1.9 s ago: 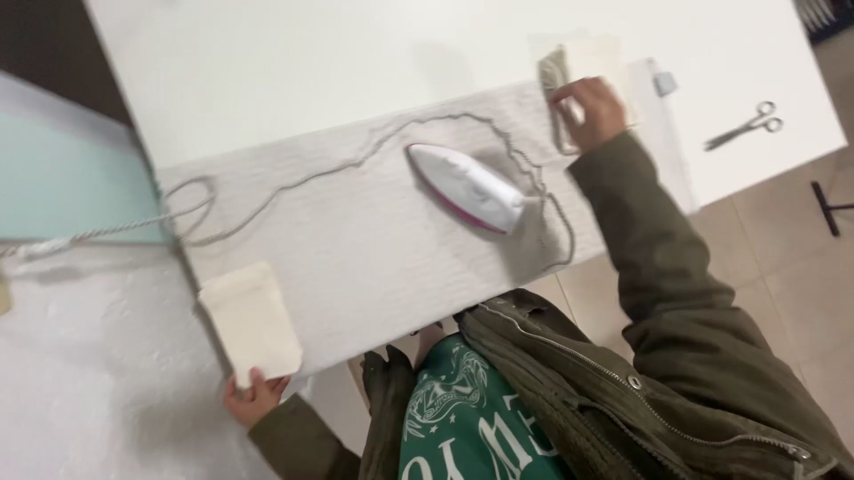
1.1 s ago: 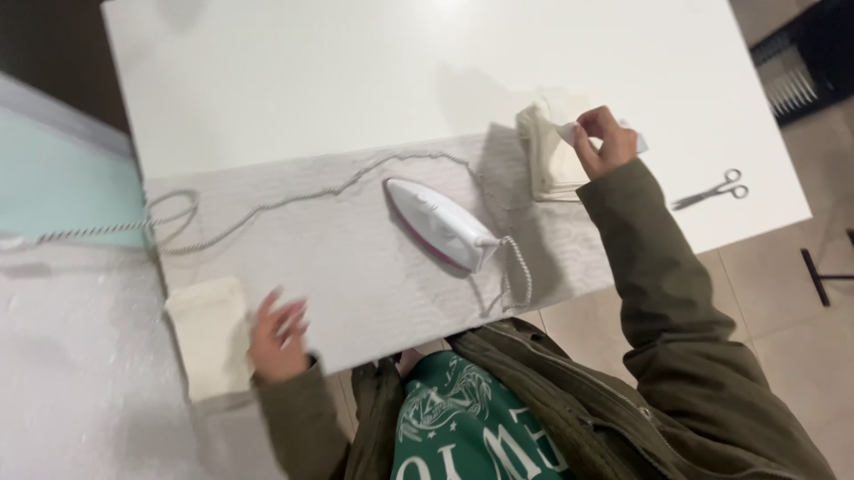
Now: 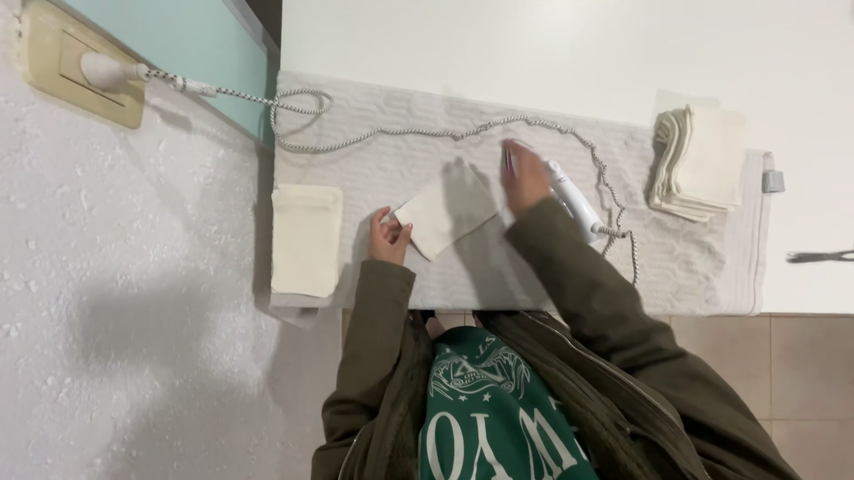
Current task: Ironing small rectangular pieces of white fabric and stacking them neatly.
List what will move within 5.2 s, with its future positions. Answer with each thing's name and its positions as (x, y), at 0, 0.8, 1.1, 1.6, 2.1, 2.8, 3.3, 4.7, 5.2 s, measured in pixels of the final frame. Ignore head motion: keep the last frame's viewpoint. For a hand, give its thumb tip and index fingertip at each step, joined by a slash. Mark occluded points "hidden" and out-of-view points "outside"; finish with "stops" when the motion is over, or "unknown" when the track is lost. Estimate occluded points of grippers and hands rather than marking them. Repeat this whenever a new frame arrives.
white and purple clothes iron: (558, 193) (474, 208) (474, 204) (464, 208) (445, 201) (448, 206) (448, 215) (439, 215) (440, 213)
small white fabric rectangle: (446, 211) (392, 209) stops
left hand: (410, 226)/(390, 206) (426, 249)/(406, 216) (425, 249)/(402, 214) (424, 249)/(401, 212) (416, 244)/(399, 218) (406, 244)/(404, 237) (438, 272)/(430, 283) (391, 290)/(406, 279) (336, 204)/(335, 188)
right hand: (503, 165)/(507, 143) (467, 201)/(489, 198) (465, 191)/(489, 189) (459, 195)/(481, 194) (441, 198)/(466, 201) (441, 205)/(467, 205) (443, 212)/(468, 210) (432, 212)/(457, 206) (433, 213)/(460, 208)

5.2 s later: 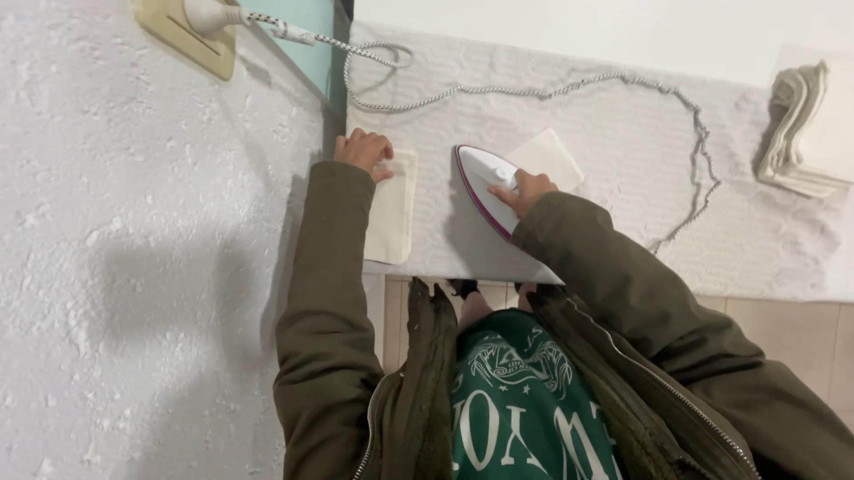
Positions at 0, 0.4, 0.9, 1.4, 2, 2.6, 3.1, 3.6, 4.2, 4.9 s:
white and purple clothes iron: (496, 191) (497, 187) (499, 181) (501, 187) (510, 187) (512, 182) (516, 177) (519, 170) (522, 161) (541, 164)
left hand: (388, 175)/(388, 158) (395, 164)/(395, 154) (437, 195)/(419, 147) (485, 238)/(462, 201) (478, 232)/(458, 201) (484, 214)/(459, 185) (488, 200)/(469, 168) (486, 198)/(469, 166) (495, 192)/(474, 161) (495, 192)/(476, 161)
right hand: (489, 190)/(516, 185) (489, 188)/(517, 186) (490, 188)/(516, 184) (493, 193)/(520, 190) (502, 190)/(530, 182) (505, 186)/(533, 181) (509, 177)/(537, 176) (514, 166)/(542, 167) (519, 159)/(543, 163) (533, 151)/(560, 153)

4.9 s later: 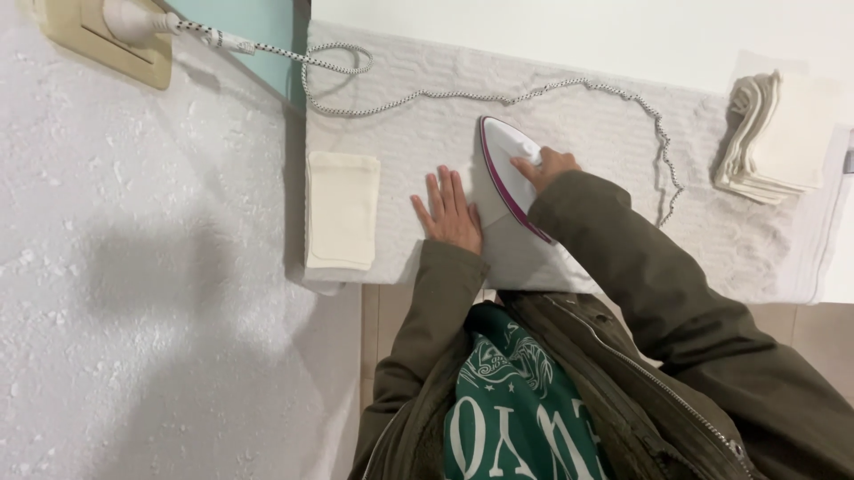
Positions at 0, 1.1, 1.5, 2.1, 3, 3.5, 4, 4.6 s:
white and purple clothes iron: (518, 173) (537, 163) (534, 159) (578, 174) (630, 156) (612, 162) (543, 192) (526, 182)
small white fabric rectangle: (500, 185) (500, 185) (500, 185) (500, 185) (497, 155) (517, 192) stops
left hand: (472, 202)/(451, 171) (471, 203)/(452, 171) (470, 204)/(450, 171) (458, 199)/(443, 169) (450, 181)/(449, 168) (468, 235)/(471, 221) (462, 223)/(462, 199) (463, 222)/(463, 201)
right hand: (510, 160)/(538, 161) (530, 152)/(553, 155) (531, 150)/(556, 153) (570, 162)/(595, 167) (518, 139)/(518, 137) (615, 158)/(632, 139) (534, 184)/(560, 180) (522, 177)/(548, 175)

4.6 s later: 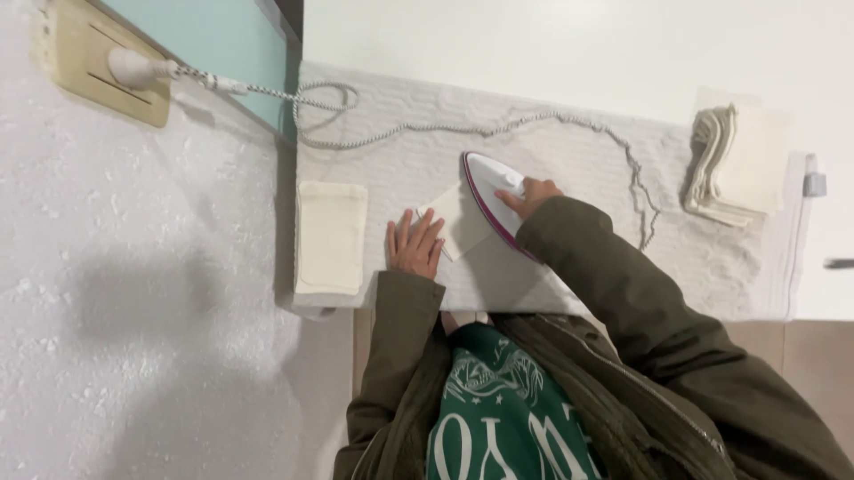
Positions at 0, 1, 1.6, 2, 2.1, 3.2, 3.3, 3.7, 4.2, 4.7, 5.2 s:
white and purple clothes iron: (500, 199) (477, 201) (469, 212) (462, 206) (464, 214) (488, 205) (494, 196) (514, 198) (587, 176) (624, 200) (624, 200)
small white fabric rectangle: (467, 213) (467, 213) (467, 213) (467, 213) (467, 213) (467, 213) (467, 213) (467, 213) (488, 195) (485, 203) (424, 246)
left hand: (442, 236)/(441, 217) (443, 238)/(443, 216) (442, 234)/(432, 221) (435, 234)/(429, 221) (426, 233)/(425, 220) (430, 241)/(437, 208) (430, 239)/(437, 209) (427, 238)/(436, 209) (474, 187)/(464, 164) (477, 182)/(469, 175) (417, 234)/(419, 211)
right hand: (497, 193)/(522, 191) (472, 201)/(499, 198) (464, 214)/(492, 211) (455, 213)/(483, 208) (458, 218)/(486, 211) (484, 208)/(512, 205) (494, 214)/(502, 196) (506, 190)/(532, 190) (577, 170)/(609, 161) (483, 189)/(495, 169) (435, 270)/(431, 250)

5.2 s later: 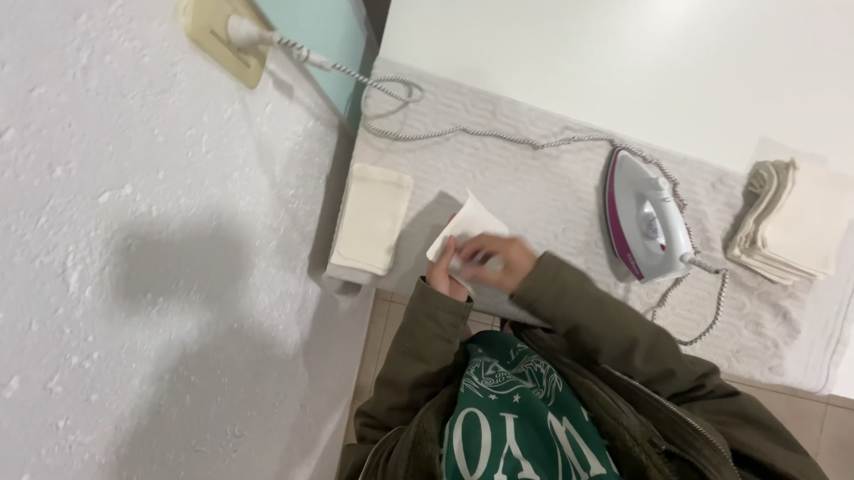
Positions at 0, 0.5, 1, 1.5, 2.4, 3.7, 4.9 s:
small white fabric rectangle: (470, 237) (428, 257) (394, 232) (388, 235) (380, 228) stops
small white fabric rectangle: (810, 223) hidden hidden hidden hidden (795, 219) (510, 276)
left hand: (451, 236)/(455, 217) (389, 262)/(407, 235) (384, 270)/(374, 260) (373, 268)/(370, 273) (376, 263)/(369, 280) (470, 265)/(457, 232) (473, 277)/(467, 276)
right hand: (465, 271)/(464, 252) (454, 218)/(445, 209) (414, 191)/(413, 173) (410, 193)/(412, 179) (432, 181)/(425, 154) (749, 249)/(750, 246) (543, 235)/(549, 240)

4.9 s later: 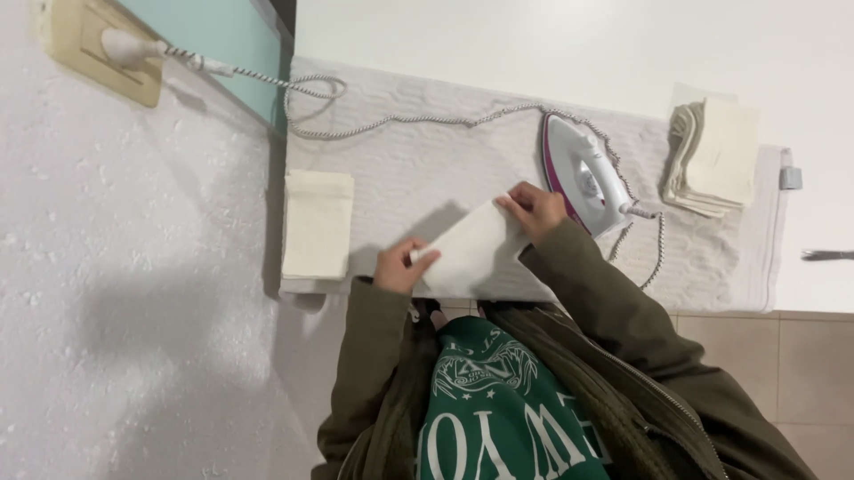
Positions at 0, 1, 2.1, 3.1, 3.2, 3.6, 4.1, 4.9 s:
white and purple clothes iron: (584, 175) (584, 175) (578, 173) (472, 182) (474, 194) (466, 195) (458, 208) (457, 215)
small white fabric rectangle: (470, 248) (458, 201) (472, 192) stops
left hand: (437, 255)/(432, 255) (448, 227)/(446, 209) (434, 221)/(426, 194) (426, 205)/(417, 203) (428, 208)/(416, 202) (408, 226)/(403, 212) (417, 212)/(417, 203) (414, 213)/(414, 204)
right hand: (499, 202)/(507, 206) (459, 178)/(461, 174) (576, 174)/(593, 179) (471, 194)/(500, 192) (471, 199)/(498, 192) (462, 207)/(490, 198) (455, 216)/(482, 203) (452, 221)/(480, 214)

